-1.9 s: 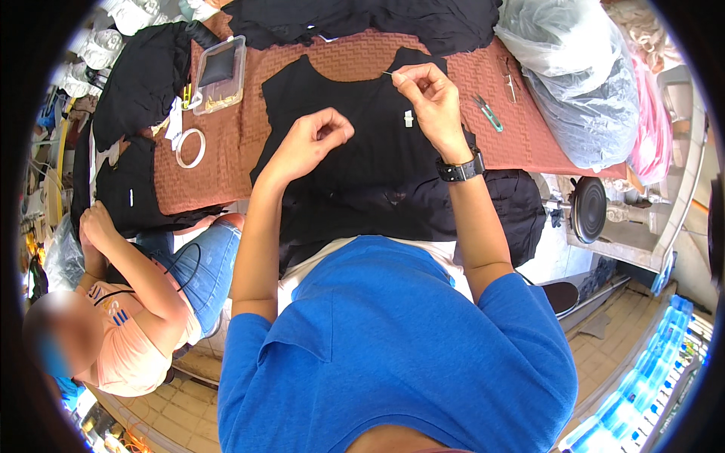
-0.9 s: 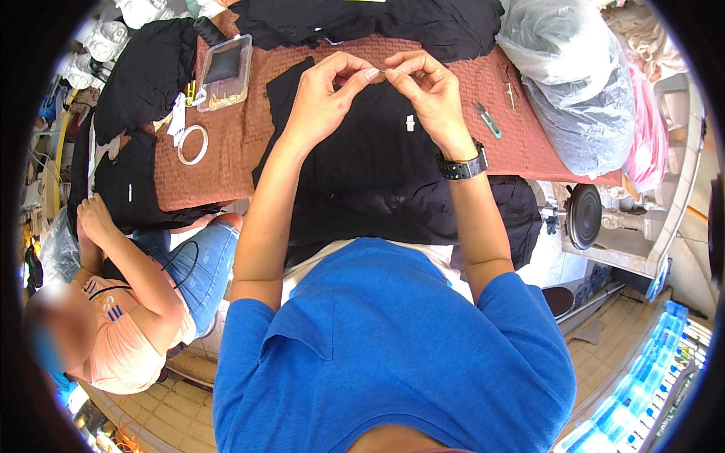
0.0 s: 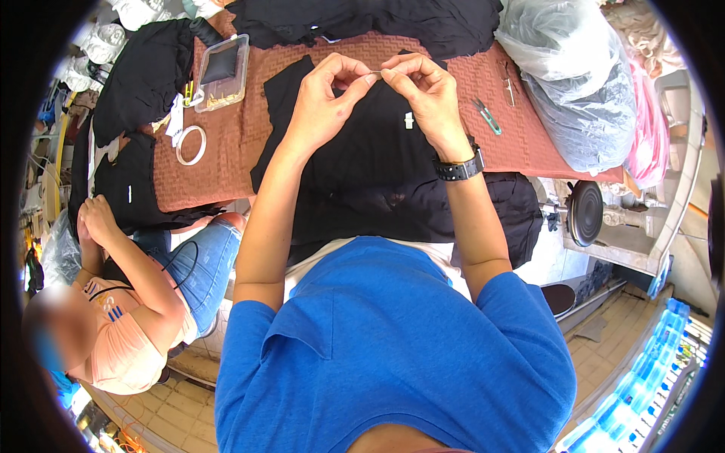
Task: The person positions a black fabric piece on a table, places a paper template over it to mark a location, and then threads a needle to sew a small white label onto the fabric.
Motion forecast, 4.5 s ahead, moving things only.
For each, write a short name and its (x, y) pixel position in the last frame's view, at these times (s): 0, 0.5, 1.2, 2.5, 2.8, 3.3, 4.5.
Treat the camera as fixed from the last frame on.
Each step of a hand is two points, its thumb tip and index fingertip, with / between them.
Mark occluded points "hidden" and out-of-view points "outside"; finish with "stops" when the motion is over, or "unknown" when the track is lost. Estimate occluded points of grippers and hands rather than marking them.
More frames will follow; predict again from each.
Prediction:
left hand: (372, 80)/(366, 78) (375, 96)/(364, 85) (370, 79)/(369, 73) (259, 304)/(256, 297) (287, 210)/(278, 187) (339, 160)/(337, 153) (280, 131)/(277, 135)
right hand: (386, 75)/(388, 73) (390, 73)/(391, 73) (386, 72)/(391, 76) (364, 133)/(364, 132) (346, 166)/(343, 160) (351, 152)/(351, 144) (203, 39)/(197, 25)

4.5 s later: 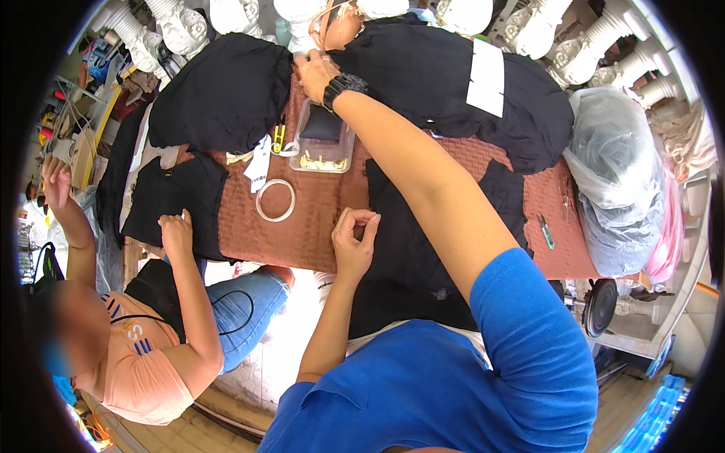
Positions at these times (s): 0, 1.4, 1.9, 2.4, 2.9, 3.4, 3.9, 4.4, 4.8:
black thread spool: hidden (520, 243) (535, 206) (530, 203) stops
metal-framed eyeglasses: (566, 206) (566, 206) (566, 206) (564, 187) (541, 243) (483, 325) (483, 313) (536, 376) (565, 413)
left hand: (376, 216)/(371, 219) (482, 210)/(482, 206) (487, 184)/(484, 183) (438, 218)/(437, 218) (514, 287)/(514, 286) (483, 317)/(480, 319) (447, 321)/(446, 323) (466, 445)/outside outside
right hand: (301, 80)/(298, 62) (511, 251)/(520, 236) (526, 206)/(529, 190) (558, 200)/(566, 196) (535, 262)/(549, 254) (502, 297)/(500, 278) (495, 294)/(494, 290) (580, 385)/(589, 374) (631, 423)/(644, 408)

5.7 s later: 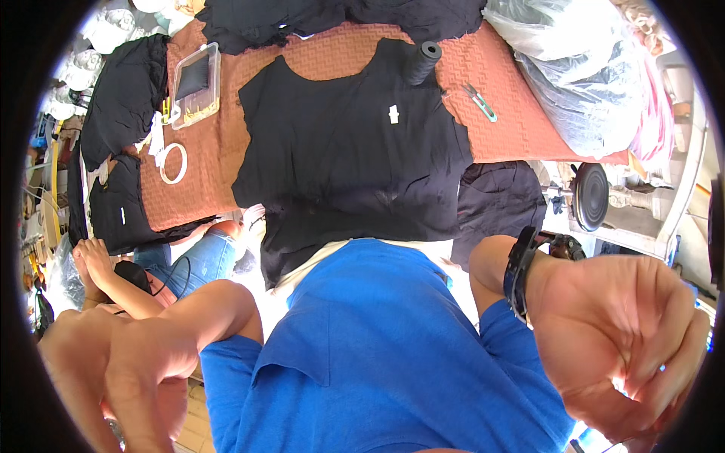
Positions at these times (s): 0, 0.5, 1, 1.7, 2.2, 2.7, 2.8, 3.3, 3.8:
black thread spool: (423, 63) (418, 63) (387, 85) (425, 71) (476, 68) (491, 64) stops
right hand: (647, 361)/(697, 308) (408, 60)/(425, 35) (418, 97)/(419, 61) (437, 69)/(416, 46) (473, 70)/(462, 45) (474, 41)/(476, 31) (476, 46)/(477, 35) (492, 39)/(499, 29) (378, 55)/(378, 44)

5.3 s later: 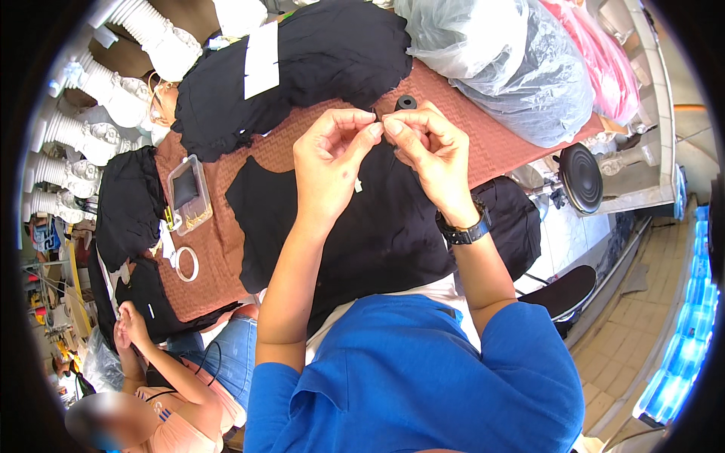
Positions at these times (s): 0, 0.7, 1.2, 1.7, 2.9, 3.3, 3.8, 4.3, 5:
sewing needle: (379, 120) hidden hidden hidden hidden hidden (388, 91) (387, 90) hidden
left hand: (378, 129)/(371, 118) (389, 97)/(385, 92) (387, 96)/(381, 89) (385, 96)/(379, 89) (383, 101)/(379, 94) (386, 103)/(380, 100) (385, 101)/(380, 95) (384, 100)/(381, 94) (370, 116)/(367, 108)
right hand: (388, 129)/(387, 122) (393, 99)/(392, 91) (393, 96)/(392, 86) (391, 97)/(390, 86) (390, 102)/(389, 90) (392, 103)/(391, 90) (400, 102)/(396, 91) (397, 102)/(394, 89) (384, 115)/(380, 105)

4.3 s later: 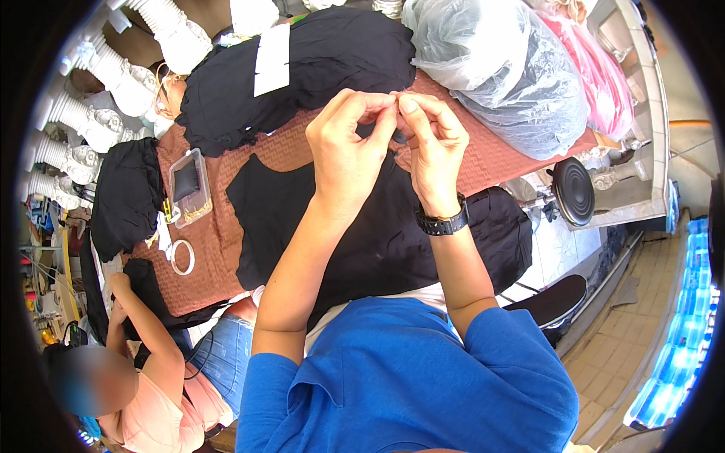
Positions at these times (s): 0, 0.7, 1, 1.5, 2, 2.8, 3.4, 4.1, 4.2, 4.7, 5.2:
left hand: (393, 105)/(391, 100) (378, 120)/(376, 112) (356, 138)/(353, 129) (337, 131)/(332, 122) (338, 131)/(333, 123) (339, 129)/(337, 122) stops
right hand: (404, 108)/(403, 96) (391, 120)/(388, 110) (365, 137)/(364, 126) (345, 128)/(342, 119) (345, 129)/(342, 118) unknown

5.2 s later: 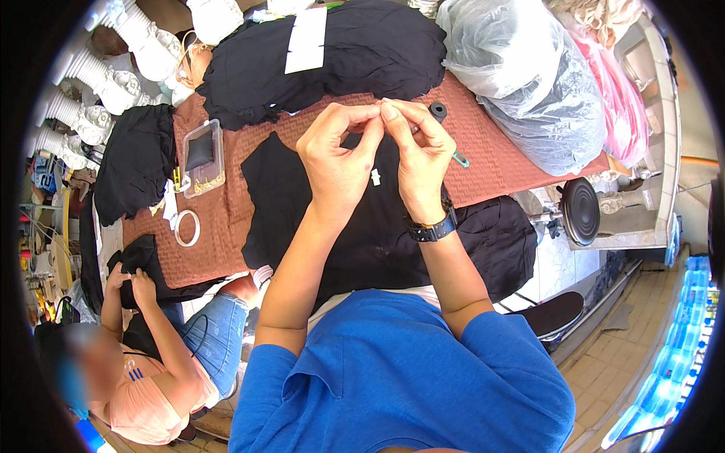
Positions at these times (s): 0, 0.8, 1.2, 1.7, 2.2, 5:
sewing needle: hidden hidden hidden (371, 133) (372, 151) hidden
left hand: (377, 116)/(376, 109) (374, 118)/(370, 112) (372, 122)/(368, 116) (367, 138)/(370, 125) (368, 143)/(364, 146) (438, 109)/(433, 111)
right hand: (384, 115)/(384, 102) (378, 115)/(378, 101) (375, 117)/(374, 106) (381, 136)/(372, 130) (378, 156)/(368, 153) unknown

